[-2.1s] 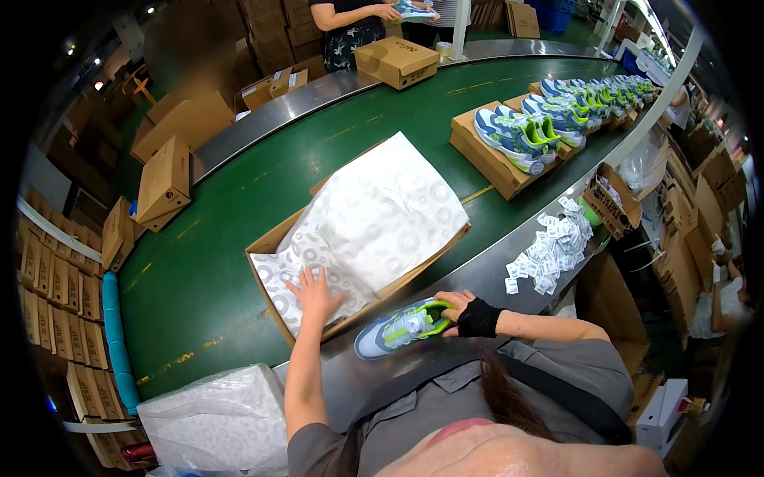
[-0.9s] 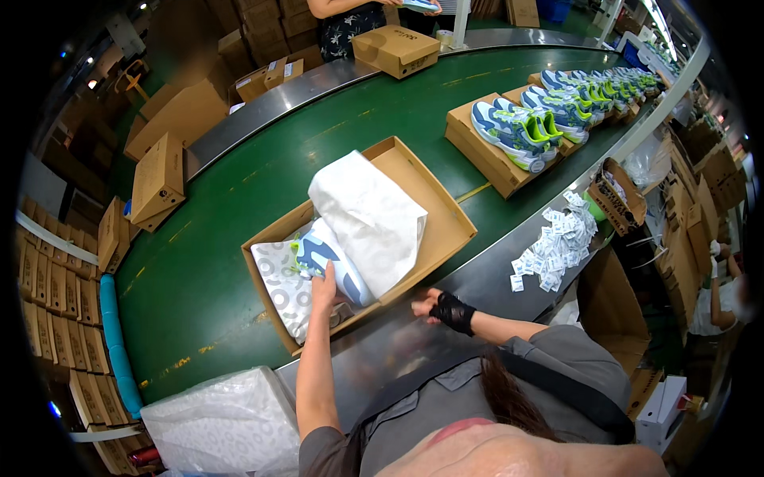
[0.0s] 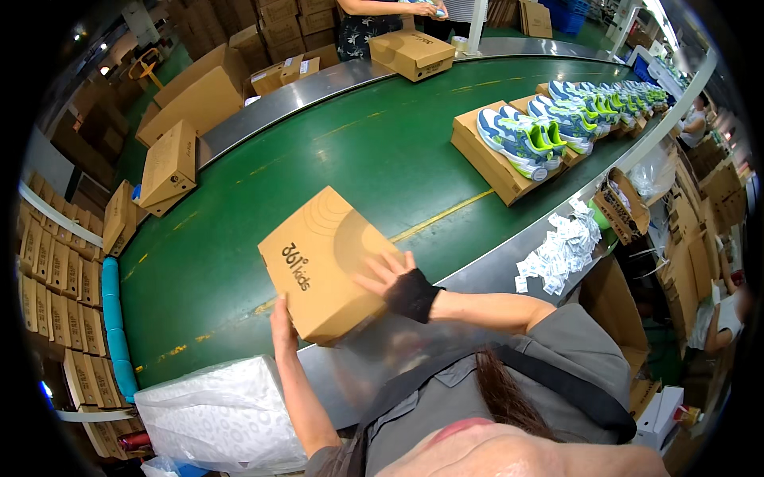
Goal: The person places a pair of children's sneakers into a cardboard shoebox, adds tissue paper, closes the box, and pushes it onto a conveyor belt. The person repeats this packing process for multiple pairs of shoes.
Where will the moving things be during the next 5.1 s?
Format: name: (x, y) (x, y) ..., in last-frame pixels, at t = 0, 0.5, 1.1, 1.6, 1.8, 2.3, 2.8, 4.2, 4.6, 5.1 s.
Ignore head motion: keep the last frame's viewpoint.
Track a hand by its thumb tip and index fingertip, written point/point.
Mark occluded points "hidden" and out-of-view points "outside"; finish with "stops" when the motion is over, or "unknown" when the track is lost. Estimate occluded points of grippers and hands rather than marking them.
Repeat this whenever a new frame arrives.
brown 361 kids shoebox: (331, 266) (399, 290) (405, 286) (401, 275) (402, 264) (274, 352) hidden hidden hidden hidden
left hand: (283, 295)/(296, 294) (361, 327)/(359, 313) (364, 324)/(362, 311) (360, 314)/(357, 302) (347, 288)/(361, 280) (274, 396)/(284, 380) (287, 455)/(287, 458) (389, 358)/(354, 352) stops
right hand: (383, 293)/(358, 274) (458, 320)/(445, 314) (430, 354)/(414, 324) (414, 350)/(395, 337) (401, 346)/(384, 328) (455, 301)/(458, 279) (474, 301)/(476, 284) (486, 298)/(487, 281) (490, 297)/(490, 281) (493, 295)/(494, 281)

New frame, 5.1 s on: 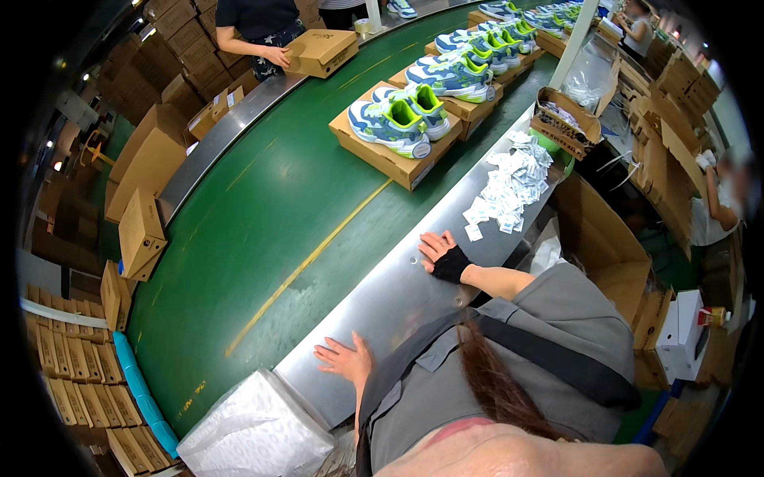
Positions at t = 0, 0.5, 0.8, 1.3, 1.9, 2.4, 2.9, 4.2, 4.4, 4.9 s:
brown 361 kids shoebox: (393, 144) (393, 144) (393, 144) (393, 144) (393, 144) (389, 136) (350, 162) (345, 210) (345, 210) (336, 213)
blue and lime sneaker: (388, 129) (388, 129) (388, 129) (384, 132) (369, 308) (397, 333) stops
blue and lime sneaker: (413, 110) (413, 110) (413, 110) (406, 106) (346, 271) (371, 312) stops
small white desiccant packet: hidden hidden hidden hidden hidden hidden hidden (470, 231) (451, 233) (299, 264)
right hand: (428, 260)/(423, 248) (428, 260)/(424, 245) (430, 258)/(426, 244) (406, 144)/(406, 122) (414, 295)/(396, 282) (400, 184)/(386, 169) (404, 162)/(403, 131) (465, 247)/(465, 242) (451, 240)/(450, 234) (350, 287)/(352, 286)

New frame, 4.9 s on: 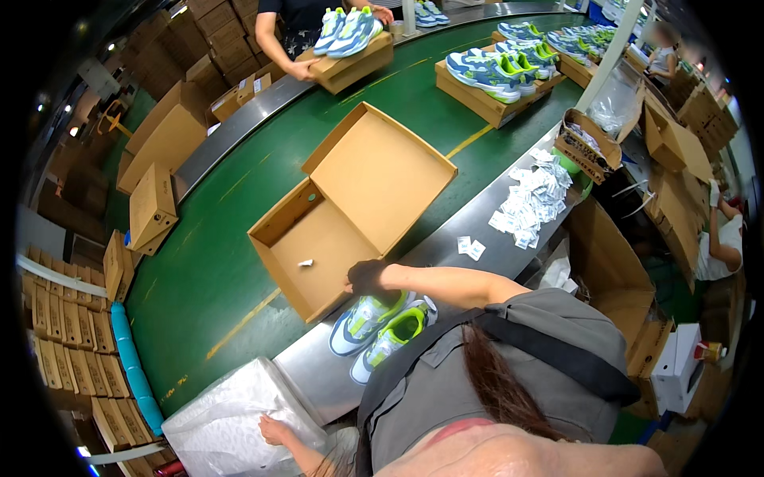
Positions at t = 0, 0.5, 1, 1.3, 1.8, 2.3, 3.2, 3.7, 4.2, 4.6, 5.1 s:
brown 361 kids shoebox: (346, 215) (350, 217) (356, 270) (356, 270) (356, 270) (356, 270) (356, 270) (356, 270) (306, 232) (298, 243) (298, 243)
blue and lime sneaker: (393, 340) (393, 340) (393, 340) (393, 340) (393, 340) (383, 346) (311, 242) hidden hidden hidden hidden
blue and lime sneaker: (366, 320) (366, 320) (366, 320) (366, 320) (366, 320) (366, 320) (366, 320) (366, 320) (366, 320) (358, 312) (271, 289)
white patterned tissue paper sheet: (236, 423) (235, 416) (261, 277) (331, 192) (349, 194) (343, 205) (300, 217) (317, 206) (318, 223) (304, 235) (304, 235)
left hand: (265, 416)/(264, 419) (203, 441)/(203, 442) (266, 254)/(261, 243) (310, 274)/(286, 262) (250, 307)/(260, 315) (273, 304)/(278, 302) (283, 298)/(276, 288) (303, 271)/(293, 261) (326, 272)/(307, 262) (331, 310)/(309, 289) (267, 302)/(259, 294)
right hand: (351, 291)/(354, 290) (348, 293)/(346, 291) (312, 251)/(318, 237) (427, 136)/(441, 130) (476, 140)/(492, 142) (410, 330)/(409, 325) (302, 271)/(316, 260) (308, 301)/(308, 297) (367, 254)/(361, 244) (371, 302)/(371, 300) (322, 316)/(305, 307)

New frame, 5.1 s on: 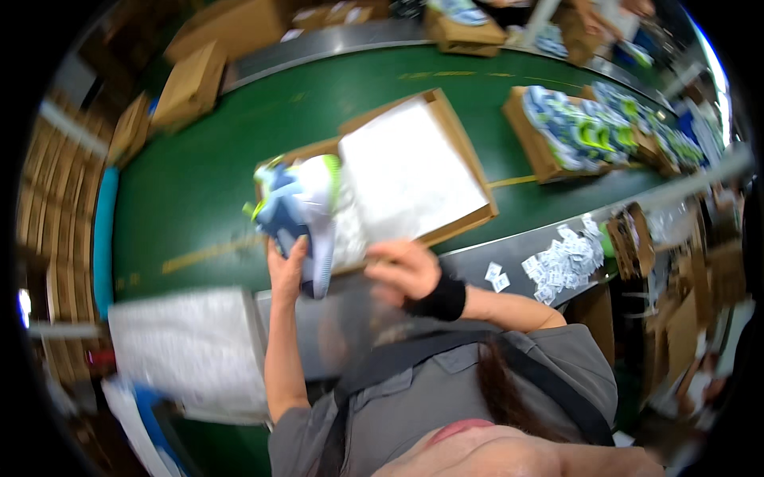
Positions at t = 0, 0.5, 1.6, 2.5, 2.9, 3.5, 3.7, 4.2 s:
brown 361 kids shoebox: (376, 185) (376, 185) (394, 244) (403, 235) stops
blue and lime sneaker: (298, 217) (337, 209) hidden hidden hidden hidden hidden hidden
left hand: (309, 235)/(298, 220) (336, 201)/(341, 214) (294, 251)/(303, 258) (342, 232)/(353, 227) stops
right hand: (386, 287)/(380, 270) (407, 275)/(408, 261) (426, 295)/(419, 275) (439, 285)/(431, 271) stops

